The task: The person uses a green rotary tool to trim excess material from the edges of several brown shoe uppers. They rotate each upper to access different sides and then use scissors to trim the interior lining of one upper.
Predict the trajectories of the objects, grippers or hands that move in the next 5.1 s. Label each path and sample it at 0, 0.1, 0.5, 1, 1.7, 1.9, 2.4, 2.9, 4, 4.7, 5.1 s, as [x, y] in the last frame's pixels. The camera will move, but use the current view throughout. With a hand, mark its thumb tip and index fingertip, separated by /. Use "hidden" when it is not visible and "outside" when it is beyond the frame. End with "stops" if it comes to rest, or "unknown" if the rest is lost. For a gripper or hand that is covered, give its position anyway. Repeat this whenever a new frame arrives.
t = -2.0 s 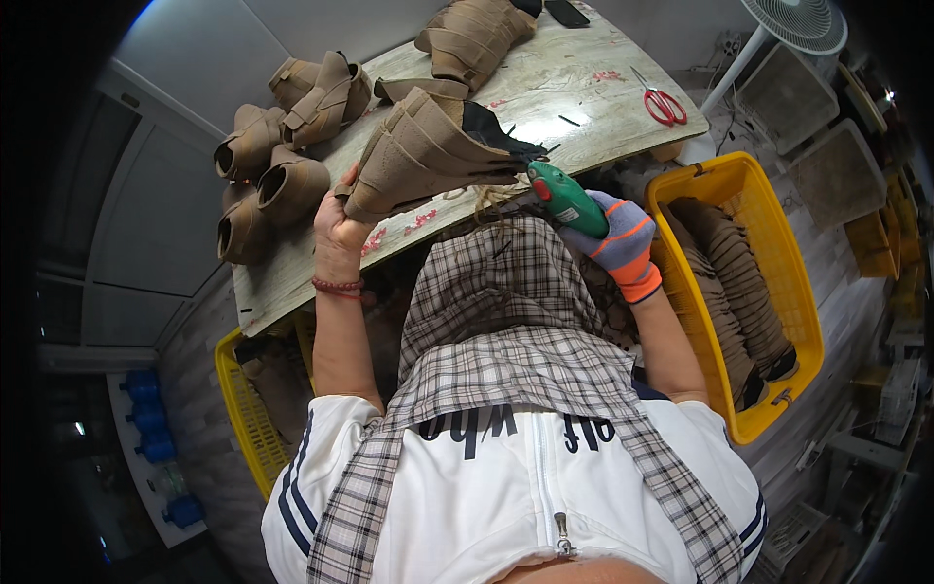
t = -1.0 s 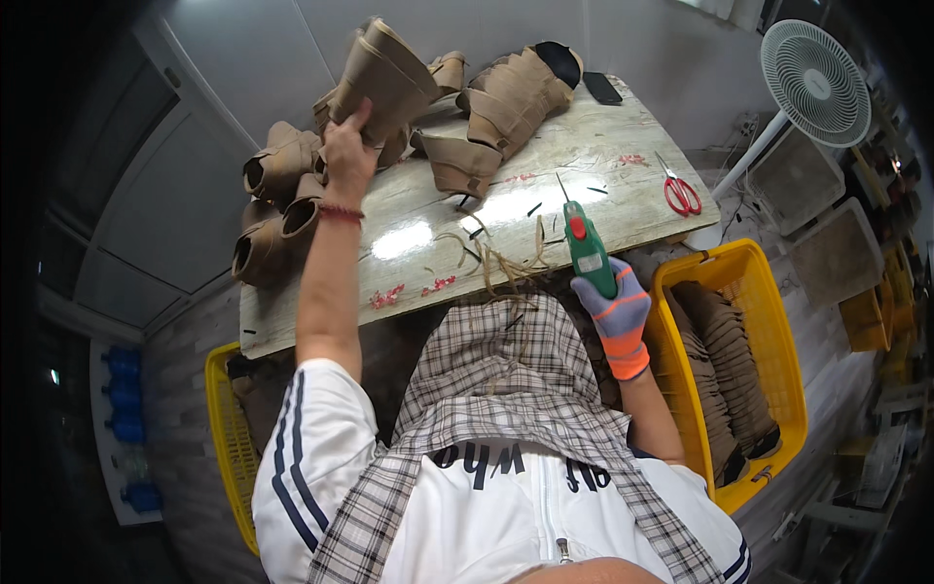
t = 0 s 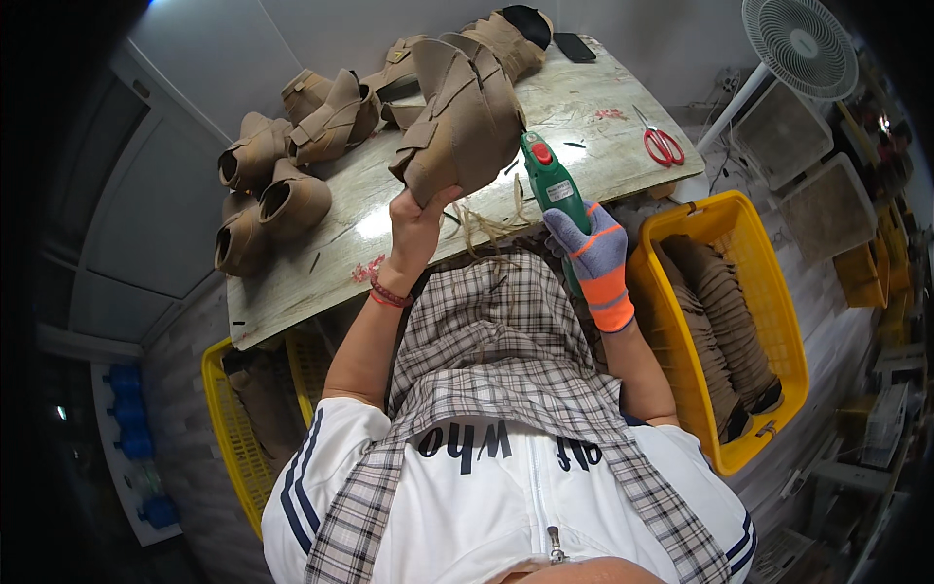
green electric trimming tool: [555, 187] [558, 184] [574, 183] [587, 219] [569, 239] [562, 240] [540, 247] [555, 209] [559, 188] [582, 222] [568, 239]
brown shoe upper: [460, 124] [460, 120] [468, 140] [424, 164] [427, 179] [428, 180] [381, 116] [365, 102] [396, 84] stops
brown shoe upper: hidden hidden [428, 126] [428, 126] [428, 126] [428, 126] [428, 126] [428, 126] [470, 131] [415, 167] [417, 176]
left hand: [456, 193]/[455, 180] [455, 202]/[450, 191] [441, 222]/[442, 208] [348, 164]/[378, 150] [359, 178]/[381, 167] [365, 179]/[386, 169] [313, 124]/[333, 112] [345, 148]/[359, 108] [476, 212]/[471, 198] [356, 159]/[377, 145] [359, 171]/[378, 159]
right hand: [545, 215]/[558, 217] [549, 210]/[559, 219] [576, 199]/[571, 214] [579, 247]/[600, 234] [563, 267]/[587, 239] [555, 270]/[580, 238] [529, 282]/[554, 247] [538, 242]/[568, 219] [556, 209]/[559, 219] [572, 254]/[599, 232] [562, 271]/[588, 239]

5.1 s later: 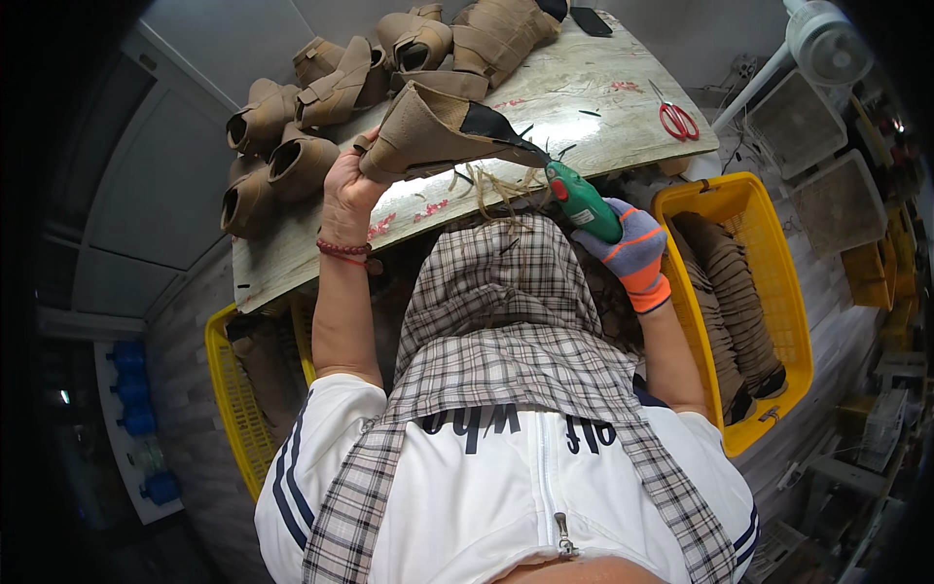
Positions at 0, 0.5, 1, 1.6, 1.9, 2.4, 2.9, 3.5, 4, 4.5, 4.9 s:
green electric trimming tool: [582, 201] [563, 204] [559, 208] [598, 201] [589, 203] [536, 184] [560, 170] [604, 148] [595, 194] [583, 196] [558, 199]
brown shoe upper: [430, 133] [439, 137] [397, 72] [353, 39] stops
brown shoe upper: [445, 82] [445, 82] [445, 82] [443, 93] [433, 108] [434, 124] [479, 102] [508, 123] [439, 125] stops
left hand: [370, 129]/[391, 117] [385, 129]/[407, 119] [386, 118]/[390, 100] [428, 111]/[445, 118] [433, 121]/[425, 113] [426, 156]/[414, 133] [480, 171]/[475, 151] [478, 199]/[479, 184] [373, 127]/[391, 115] [392, 124]/[414, 115] [392, 123]/[410, 113]
right hand: [575, 232]/[602, 202] [557, 235]/[583, 197] [543, 247]/[570, 208] [585, 231]/[606, 211] [575, 233]/[595, 217] [525, 217]/[548, 195] [550, 196]/[561, 193] [606, 163]/[599, 177] [583, 223]/[614, 199] [577, 225]/[604, 192] [552, 230]/[578, 193]

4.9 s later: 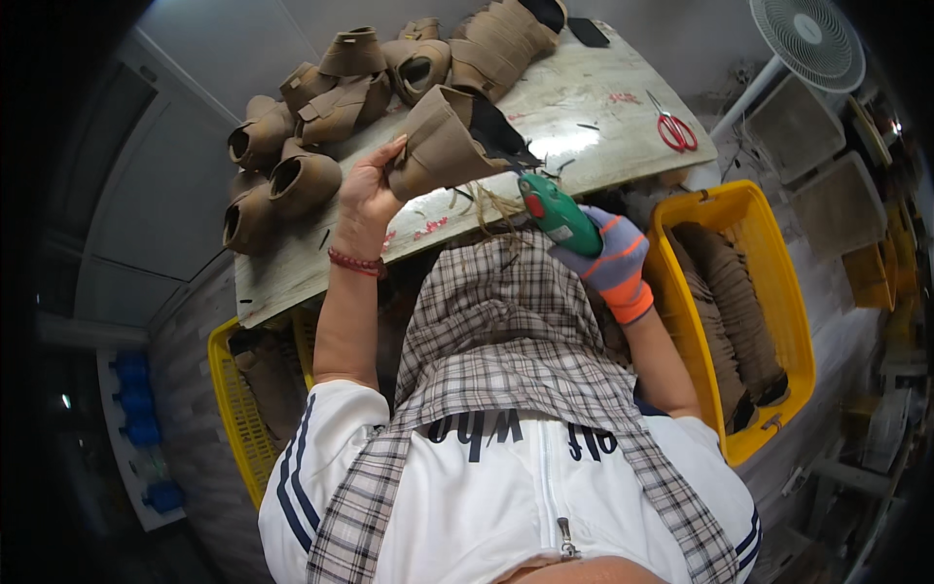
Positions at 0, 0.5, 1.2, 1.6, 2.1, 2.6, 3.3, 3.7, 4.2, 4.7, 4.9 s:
green electric trimming tool: [559, 216] [598, 218] [618, 230] [599, 215] [570, 220] [531, 225] [566, 191] [609, 168] [601, 223] stops
brown shoe upper: [445, 142] [313, 38] stops
nested stack of brown shoe uppers: [502, 45] [502, 45] [502, 44] [484, 83] [479, 97] stops
brown shoe upper: hidden hidden hidden hidden [404, 173] [401, 152] [471, 126] [504, 139] [452, 154] [472, 154] [479, 156]
left hand: [394, 140]/[411, 129] [322, 17]/[304, 17] [488, 82]/[495, 95] [464, 130]/[457, 156] [387, 187]/[394, 176] [399, 182]/[394, 161] [488, 205]/[482, 192] [481, 218]/[480, 197] [389, 137]/[405, 131] [405, 139]/[425, 132] [418, 137]/[438, 132]
right hand: [553, 247]/[579, 210] [579, 250]/[611, 222] [600, 254]/[624, 239] [585, 241]/[609, 224] [561, 248]/[583, 229] [524, 268]/[544, 238] [563, 220]/[568, 216] [614, 190]/[604, 201] [592, 255]/[619, 225] stops

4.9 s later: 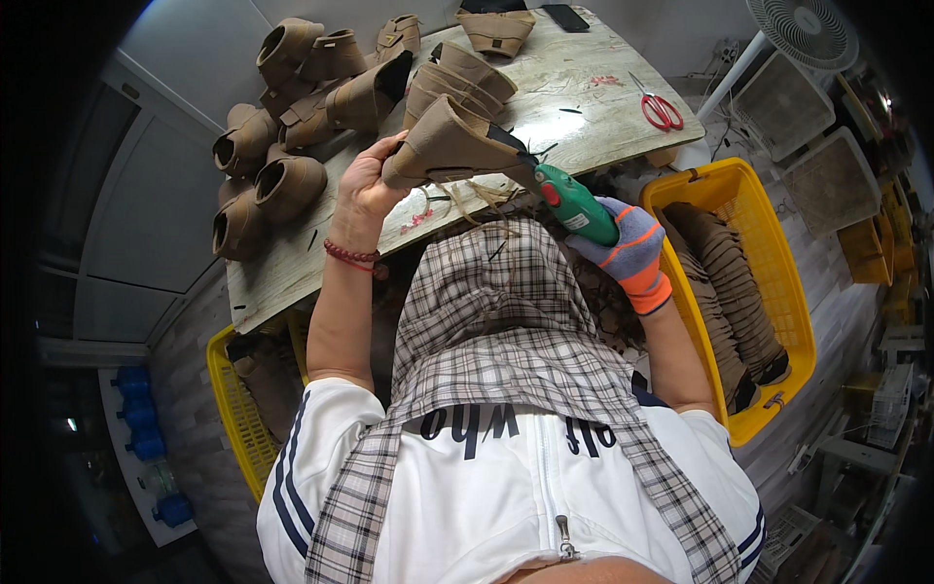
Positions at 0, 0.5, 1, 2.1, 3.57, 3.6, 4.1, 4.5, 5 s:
green electric trimming tool: [576, 206] [555, 205] [584, 197] [570, 194] [531, 149] [533, 148] [555, 147] [599, 167] [578, 199]
brown shoe upper: [450, 145] [446, 134] [363, 20] [417, 27] stops
brown shoe upper: hidden hidden hidden [413, 121] [425, 107] [426, 105] [440, 116] [414, 140] [414, 142]
left hand: [396, 134]/[415, 126] [393, 131]/[412, 115] [370, 50]/[365, 29] [409, 138]/[401, 123] [429, 179]/[425, 167] [432, 182]/[429, 172] [425, 200]/[427, 186] [323, 153]/[354, 133] [344, 149]/[360, 135]
right hand: [570, 239]/[594, 202] [544, 246]/[572, 206] [571, 231]/[591, 208] [561, 221]/[580, 209] [524, 183]/[539, 176] [525, 180]/[540, 177] [558, 161]/[557, 177] [590, 197]/[604, 189] [574, 228]/[596, 197]

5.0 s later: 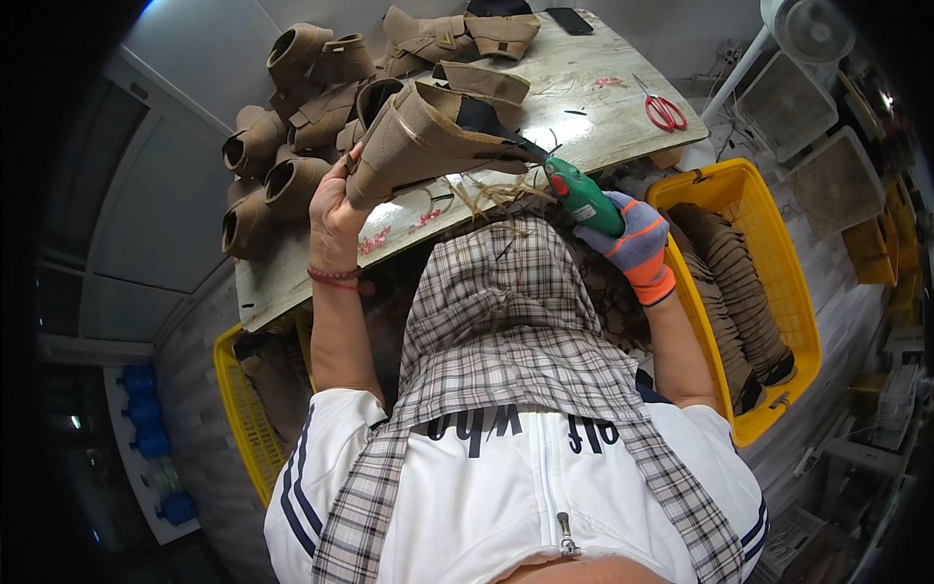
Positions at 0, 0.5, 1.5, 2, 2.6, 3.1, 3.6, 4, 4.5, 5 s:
green electric trimming tool: [582, 197] [571, 199] [563, 169] [574, 162] [543, 164] [569, 142] [606, 138] [586, 195] [571, 199] [545, 198]
brown shoe upper: [420, 143] [428, 146] [377, 54] [357, 51] [358, 121] stops
brown shoe upper: hidden hidden hidden hidden [442, 106] [473, 91] [460, 122] [431, 142] [437, 141] [429, 133]
left hand: [351, 149]/[367, 135] [359, 152]/[369, 140] [365, 102]/[358, 79] [337, 71]/[334, 56] [429, 133]/[426, 106] [462, 174]/[447, 182] [434, 186]/[438, 165] [368, 140]/[380, 130] [374, 141]/[380, 137] [362, 142]/[376, 125]
right hand: [578, 226]/[600, 196] [565, 230]/[585, 194] [550, 207]/[570, 181] [562, 197]/[579, 182] [534, 200]/[551, 184] [568, 168]/[569, 173] [604, 160]/[603, 168] [578, 225]/[607, 195] [568, 232]/[588, 194] [538, 238]/[562, 196]

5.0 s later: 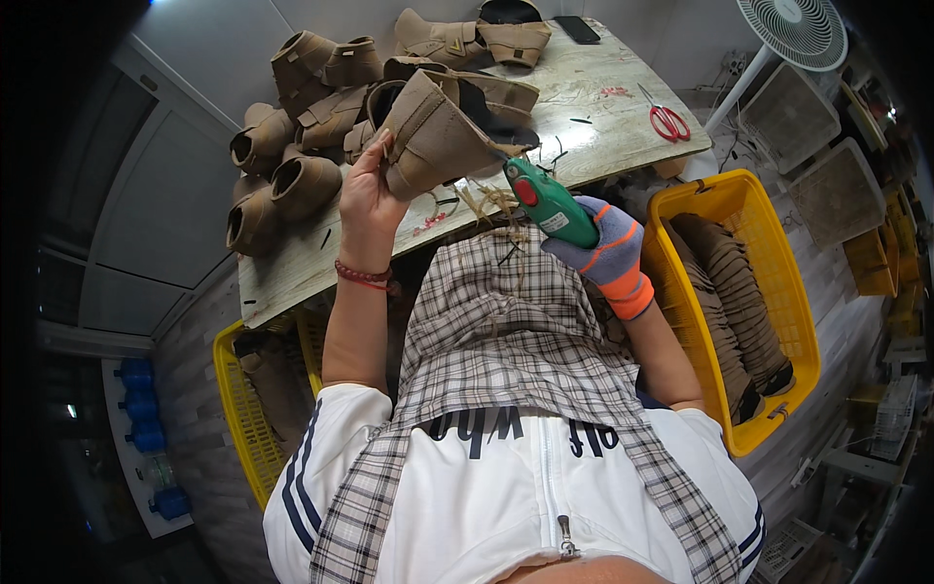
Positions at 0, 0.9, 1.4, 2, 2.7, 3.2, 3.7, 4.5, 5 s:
green electric trimming tool: [550, 204] [570, 187] [602, 209] [615, 217] [605, 213] [548, 202] [557, 188] [568, 176] [600, 162]
nested stack of brown shoe uppers: [505, 107] [505, 107] [486, 89] [519, 81] [539, 100] [539, 100] [539, 100] [539, 100] hidden
brown shoe upper: [438, 137] [314, 26] [350, 118] stops
brown shoe upper: hidden [471, 133] [485, 121] [505, 109] [484, 120] [447, 118] [476, 115] [485, 111] [515, 133]
left hand: [371, 144]/[385, 128] [292, 42]/[295, 44] [456, 130]/[469, 133] [493, 114]/[497, 114] [465, 126]/[468, 121] [429, 136]/[430, 114] [476, 168]/[474, 148] [485, 185]/[483, 176] [481, 206]/[486, 196]
right hand: [542, 244]/[567, 203] [561, 218]/[574, 202] [593, 234]/[604, 227] [609, 239]/[617, 238] [597, 234]/[611, 232] [539, 236]/[566, 210] [551, 214]/[560, 211] [568, 197]/[569, 206] [604, 175]/[597, 188]

